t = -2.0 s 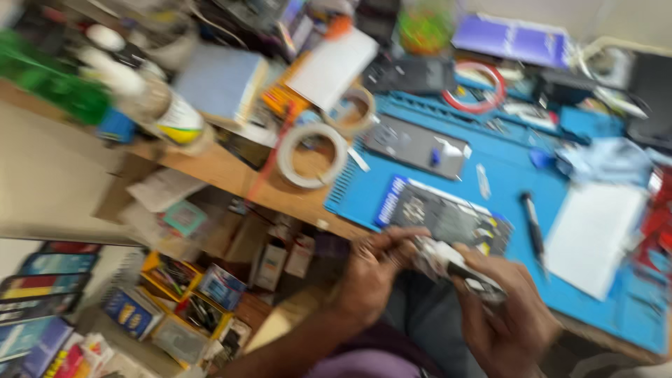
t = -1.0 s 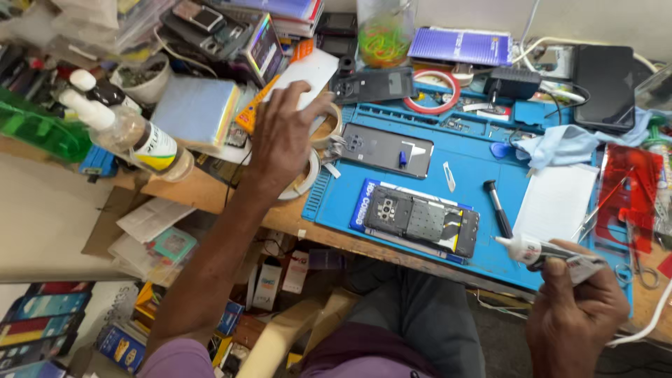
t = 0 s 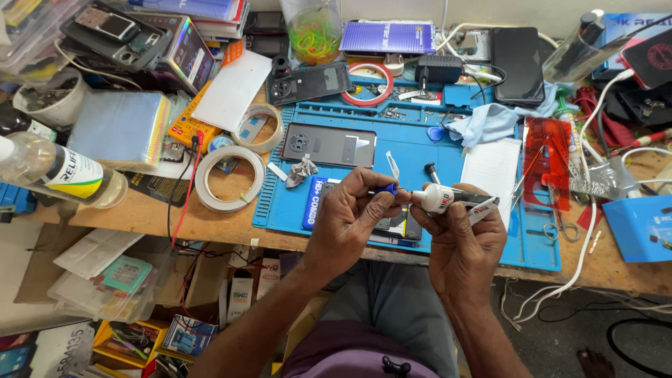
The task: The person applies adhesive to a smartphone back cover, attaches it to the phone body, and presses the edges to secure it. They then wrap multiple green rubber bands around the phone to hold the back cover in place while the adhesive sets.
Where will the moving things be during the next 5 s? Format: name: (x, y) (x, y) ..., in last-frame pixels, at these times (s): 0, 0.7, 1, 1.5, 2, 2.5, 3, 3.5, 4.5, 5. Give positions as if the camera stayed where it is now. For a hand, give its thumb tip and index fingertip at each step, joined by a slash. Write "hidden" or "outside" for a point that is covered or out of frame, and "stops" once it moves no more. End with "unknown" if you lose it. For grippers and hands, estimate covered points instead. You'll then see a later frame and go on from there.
white and black glue tube: (455, 201) (453, 201) (454, 201) (455, 205) (458, 211) (452, 213) (445, 217) (424, 234) (248, 115) (191, 111)
small blue glue cap: (386, 189) (386, 191) (386, 192) (388, 194) (380, 200) (379, 207) (373, 214) (378, 239) hidden hidden
left hand: (390, 193)/(396, 185) (388, 196)/(393, 185) (388, 199)/(393, 188) (391, 201)/(394, 192) (386, 207)/(388, 196) (383, 213)/(387, 198) (378, 221)/(383, 205) (378, 249)/(377, 227) (197, 139)/(201, 152) (186, 121)/(168, 111)
right hand: (461, 204)/(454, 188) (457, 206)/(451, 188) (457, 207)/(452, 190) (455, 209)/(452, 191) (442, 218)/(454, 202) (441, 219)/(449, 202) (431, 225)/(440, 203) (421, 240)/(422, 216) (388, 180)/(393, 138) (364, 169)/(351, 108)

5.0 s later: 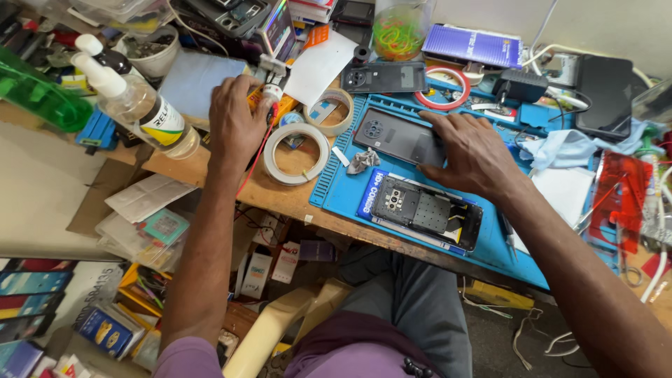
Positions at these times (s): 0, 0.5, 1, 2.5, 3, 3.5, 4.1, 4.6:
blue phone back cover: (399, 138) (431, 140) (462, 192) (578, 180) (569, 186) (566, 188) stops
left hand: (270, 91)/(258, 79) (391, 130)/(392, 116) (421, 159)/(430, 154) (361, 181)/(362, 160) (355, 182)/(352, 162) stops
right hand: (424, 170)/(426, 109) (445, 198)/(488, 137) (519, 220)/(461, 203) (615, 223)/(558, 178) (597, 223)/(549, 185) (594, 225)/(545, 185) stops

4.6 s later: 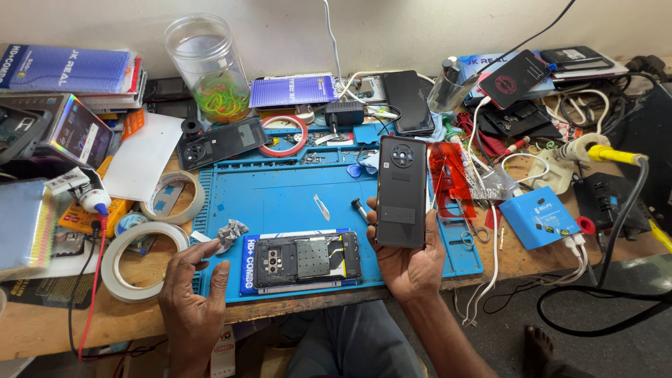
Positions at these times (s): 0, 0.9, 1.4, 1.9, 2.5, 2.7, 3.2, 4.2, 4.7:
crumpled grey wiping rag: (231, 232) (231, 232) (231, 232) (231, 232) (231, 232) (231, 232) (231, 232) (334, 296) (337, 313)
blue phone back cover: (402, 192) (313, 251) (314, 250) (311, 253) (304, 258) (303, 270) (295, 292) (256, 299) (270, 305)
smartphone body: (307, 258) (307, 258) (307, 258) (305, 260) (300, 265) (298, 276) (293, 293) (255, 300) (269, 307)
left hand: (226, 260)/(215, 242) (216, 266)/(223, 246) (216, 266)/(224, 249) (222, 268)/(231, 251) (273, 333)/(271, 289) (294, 318)/(297, 284) (280, 300)/(277, 274) (250, 310)/(239, 286) (233, 303)/(243, 283)
right hand: (438, 212)/(392, 193) (345, 278)/(323, 246) (343, 279)/(326, 248) (341, 284)/(321, 250) (338, 284)/(301, 236) (332, 302)/(301, 230) (378, 233)/(381, 206) (311, 307)/(308, 295) (309, 323)/(309, 311)

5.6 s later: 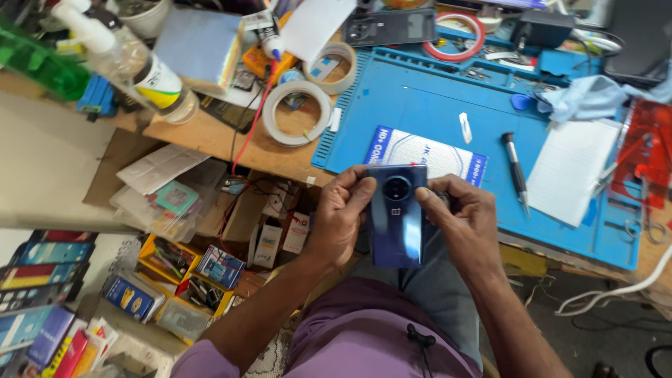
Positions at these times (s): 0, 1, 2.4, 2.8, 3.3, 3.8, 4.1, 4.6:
crumpled grey wiping rag: (441, 197) (408, 207) (436, 216) (413, 227) (406, 228) (405, 189) (410, 176) (489, 131)
blue phone back cover: (396, 216) (380, 204) (388, 170) (393, 168) (407, 163) (419, 173) (422, 166) (440, 199)
smartphone body: (396, 216) (380, 204) (388, 170) (391, 169) (400, 166) (411, 185) (414, 183) (437, 199)
left hand: (375, 186)/(387, 179) (376, 192)/(374, 171) (378, 168)/(399, 136) (373, 159)/(395, 133) (334, 174)/(405, 132) (378, 193)/(438, 172) (424, 222)/(433, 160) (439, 204)/(451, 167)
right hand: (419, 193)/(420, 198) (405, 197)/(407, 195) (436, 213)/(439, 213) (412, 222)/(424, 218) (406, 221)/(416, 214) (406, 184)/(419, 180) (413, 167)/(425, 162) (500, 116)/(492, 93)

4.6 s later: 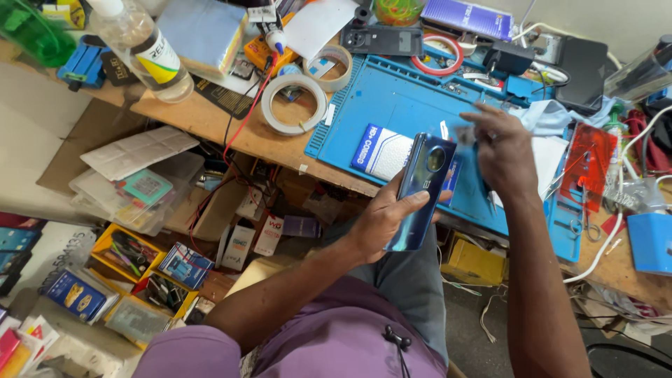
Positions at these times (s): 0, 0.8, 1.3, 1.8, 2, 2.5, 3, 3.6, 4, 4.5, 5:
crumpled grey wiping rag: (465, 135) (463, 138) (463, 138) (463, 138) (463, 138) (463, 138) (463, 138) (411, 174) (419, 152) (424, 115) (421, 147)
blue phone back cover: (422, 192) (420, 193) (412, 187) (407, 182) (413, 179) (409, 161) (381, 147) (379, 140) (386, 150) (396, 167) (395, 169)
smartphone body: (419, 192) (420, 193) (412, 187) (407, 182) (413, 179) (409, 161) (381, 147) (379, 140) (386, 150) (396, 167) (395, 169)
left hand: (422, 195)/(432, 165) (422, 155)/(422, 151) (407, 147)/(411, 144) (402, 134)/(405, 133) (403, 155)/(407, 153) (399, 172)/(405, 170) (382, 146)/(386, 137) (387, 139)/(381, 122) (393, 150)/(390, 138) (401, 165)/(400, 148) (400, 166)/(401, 151)
right hand: (474, 124)/(469, 104) (440, 165)/(437, 154) (444, 159)/(444, 152) (437, 164)/(433, 162) (440, 161)/(434, 163) (432, 176)/(426, 175) (419, 178)/(420, 178) (408, 183)/(409, 178) (416, 154)/(419, 162) (425, 127)/(430, 139) (425, 150)/(430, 157)

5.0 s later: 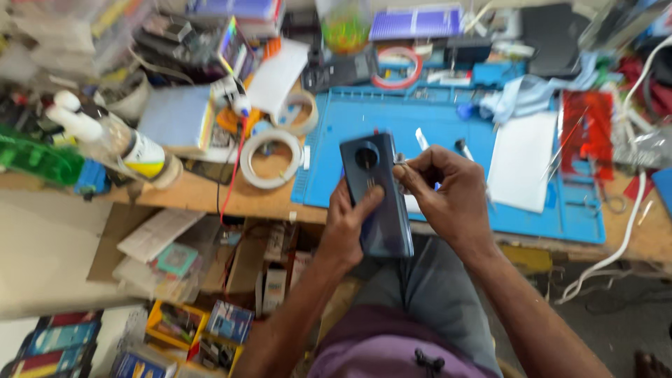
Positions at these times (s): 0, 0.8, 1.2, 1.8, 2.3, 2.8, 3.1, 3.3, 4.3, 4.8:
crumpled grey wiping rag: (400, 164) (396, 165) (415, 122) stops
blue phone back cover: (377, 195) (380, 203) (377, 184) (398, 176) (397, 176) (400, 175) (404, 174) (410, 175) (405, 186) (410, 179)
smartphone body: (377, 195) (380, 203) (377, 184) (398, 173) (397, 174) (399, 173) (403, 171) (410, 173) (405, 186) (410, 179)
left hand: (380, 191)/(379, 175) (381, 195)/(383, 180) (372, 184)/(365, 165) (383, 182)/(377, 171) (385, 182)/(382, 173) (388, 178)/(384, 173) (374, 187)/(370, 166) (379, 180)/(376, 162) (373, 143)/(369, 144) (335, 136)/(369, 120)
right hand: (400, 170)/(407, 174) (399, 163)/(402, 165) (449, 142)/(441, 116) (419, 188)/(418, 169) (419, 182)/(419, 172) (411, 178)/(419, 170) (425, 173)/(430, 168) (437, 166)/(440, 163) (435, 173)/(434, 175) (438, 165)/(434, 171)

